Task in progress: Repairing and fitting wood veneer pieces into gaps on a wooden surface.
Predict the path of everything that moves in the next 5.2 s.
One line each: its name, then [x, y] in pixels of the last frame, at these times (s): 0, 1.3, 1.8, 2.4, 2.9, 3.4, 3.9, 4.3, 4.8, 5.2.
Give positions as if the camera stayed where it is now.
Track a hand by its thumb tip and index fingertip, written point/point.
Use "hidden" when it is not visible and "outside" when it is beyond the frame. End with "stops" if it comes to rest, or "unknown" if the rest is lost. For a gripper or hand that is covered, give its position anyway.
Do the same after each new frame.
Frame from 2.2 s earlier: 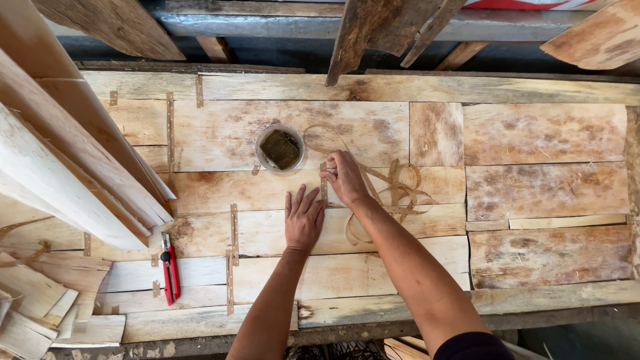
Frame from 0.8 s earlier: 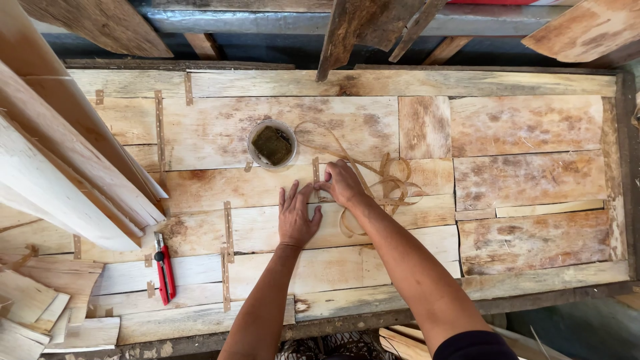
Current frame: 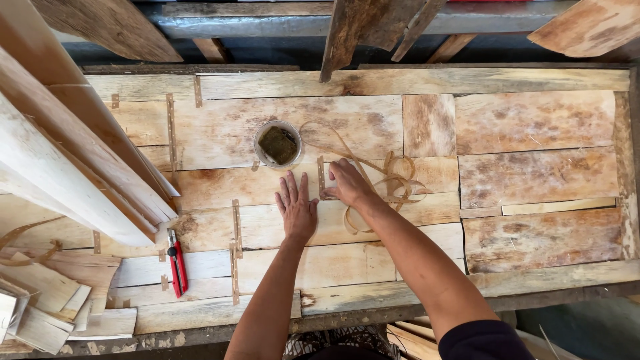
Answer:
left hand: [316, 200]/[303, 173] [312, 205]/[322, 180] [311, 203]/[320, 180] [312, 203]/[320, 179] [311, 204]/[319, 181] [311, 209]/[319, 184] [309, 208]/[319, 183] [311, 205]/[317, 179] [288, 240]/[285, 229] [203, 260]/[170, 252]
right hand: [324, 195]/[334, 178] [326, 194]/[335, 179] [323, 208]/[333, 181] [322, 192]/[338, 177] [320, 174]/[338, 173] [316, 164]/[335, 174] [316, 157]/[334, 173] [319, 176]/[325, 172] [313, 197]/[316, 191] [267, 240]/[279, 241]

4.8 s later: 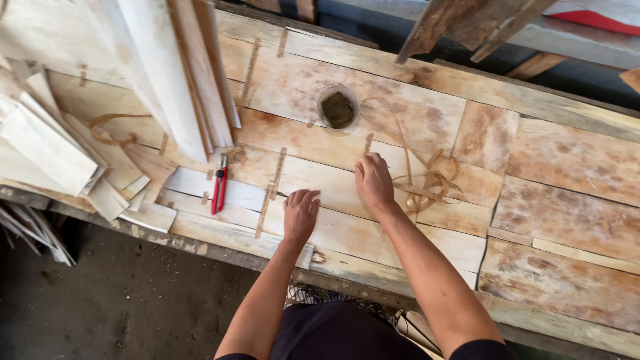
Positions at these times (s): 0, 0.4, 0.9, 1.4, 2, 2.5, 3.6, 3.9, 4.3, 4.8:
red utility knife: [219, 185] [218, 178] [255, 189] [348, 230] [328, 236] [317, 240] [285, 237] stops
left hand: [318, 201]/[318, 192] [241, 193]/[219, 177] [262, 207]/[250, 183] [284, 247]/[288, 229] [285, 248]/[274, 219] [272, 242]/[273, 217] [274, 243]/[275, 215] stops
right hand: [353, 168]/[358, 164] [302, 193]/[311, 197] [275, 207]/[278, 202] [343, 227]/[343, 232] [321, 241]/[328, 238] [314, 242]/[319, 239] [289, 241]/[288, 231] stops

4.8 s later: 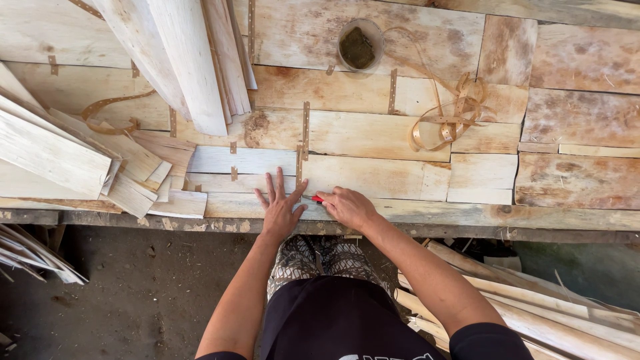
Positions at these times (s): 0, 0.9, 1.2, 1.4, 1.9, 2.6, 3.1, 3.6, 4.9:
red utility knife: [320, 200] [319, 202] [321, 201] [322, 201] [328, 200] [336, 201] [345, 199] [362, 201] [366, 201]
left hand: [306, 208]/[307, 181] [306, 207]/[307, 184] [305, 207]/[307, 184] [305, 206]/[307, 184] [304, 206]/[306, 184] [303, 207]/[305, 184] [304, 207]/[305, 183] [304, 207]/[306, 186] [330, 210]/[331, 186]
right hand: [324, 205]/[317, 194] [324, 207]/[318, 195] [326, 205]/[319, 194] [327, 207]/[321, 197] [333, 205]/[328, 195] [341, 206]/[335, 195] [351, 206]/[346, 195] [371, 208]/[366, 199] [371, 207]/[371, 203]

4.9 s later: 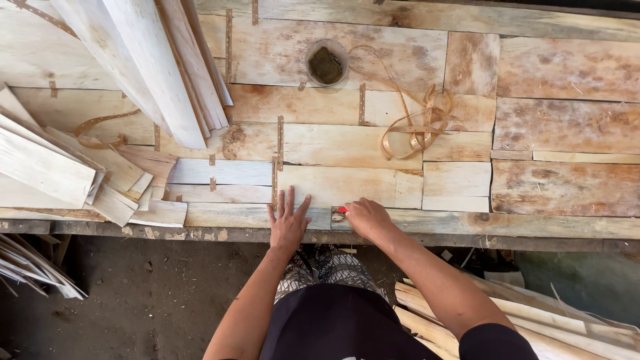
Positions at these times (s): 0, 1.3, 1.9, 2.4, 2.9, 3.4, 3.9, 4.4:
red utility knife: [344, 210] [340, 199] [342, 199] [360, 206] [360, 206] [360, 206] [360, 206] [352, 203]
left hand: [309, 219]/[309, 196] [321, 233]/[302, 203] [318, 233]/[302, 204] [319, 235]/[302, 206] [319, 236]/[303, 206] [314, 238]/[303, 205] [303, 236]/[303, 205] [304, 224]/[301, 209]
right hand: [347, 215]/[348, 212] [343, 204]/[339, 200] [345, 204]/[341, 199] [338, 219]/[343, 216] [340, 205]/[322, 211] [336, 208]/[326, 207] [330, 206]/[325, 207] [348, 208]/[358, 193]

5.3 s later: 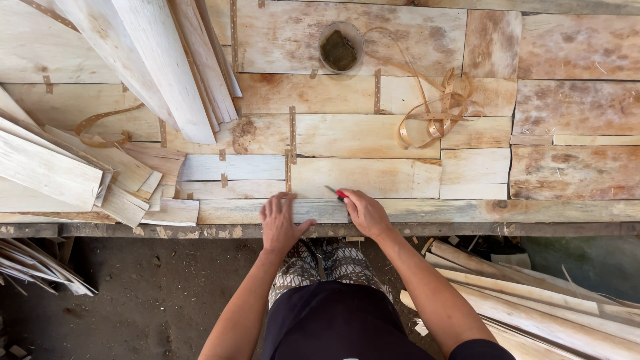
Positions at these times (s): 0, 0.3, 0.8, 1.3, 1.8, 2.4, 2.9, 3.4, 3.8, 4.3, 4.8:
red utility knife: [342, 195] [314, 200] [310, 200] [308, 200] [332, 198] [370, 189] [382, 186] stops
left hand: [316, 224]/[293, 196] [299, 214]/[280, 194] [297, 215]/[282, 193] [297, 215]/[284, 190] [296, 214]/[286, 187] [304, 217]/[297, 192] [316, 208]/[314, 200] stops
right hand: [347, 197]/[343, 189] [317, 205]/[310, 196] [315, 203]/[308, 195] [315, 204]/[304, 196] [346, 198]/[331, 194] [375, 192]/[372, 188] [357, 205]/[350, 200] [352, 212]/[348, 198] [335, 227]/[334, 201] [312, 239]/[316, 204] [309, 243]/[314, 218]

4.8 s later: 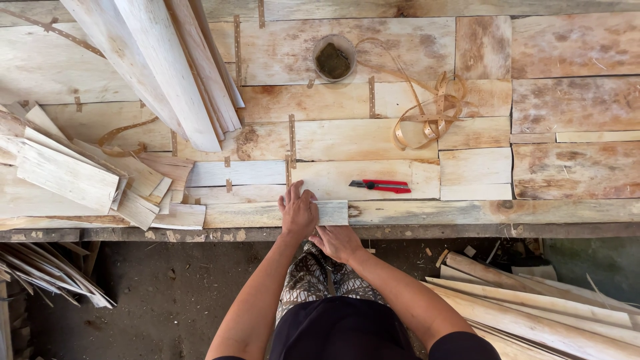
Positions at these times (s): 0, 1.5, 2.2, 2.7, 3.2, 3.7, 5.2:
red utility knife: [381, 186] [381, 186] [381, 186] [381, 186] [381, 186] [381, 186] [337, 195]
left hand: [312, 204]/[312, 199] [309, 208]/[312, 199] [284, 227]/[282, 193] [282, 228]/[282, 193] [288, 218]/[288, 204] [293, 216]/[307, 197] [313, 215]/[320, 199]
right hand: [309, 240]/[314, 216] [300, 235]/[304, 224] [301, 218]/[307, 211] [307, 234]/[311, 230] [332, 215]/[339, 216] [342, 212]/[348, 200] [348, 200]/[330, 190]

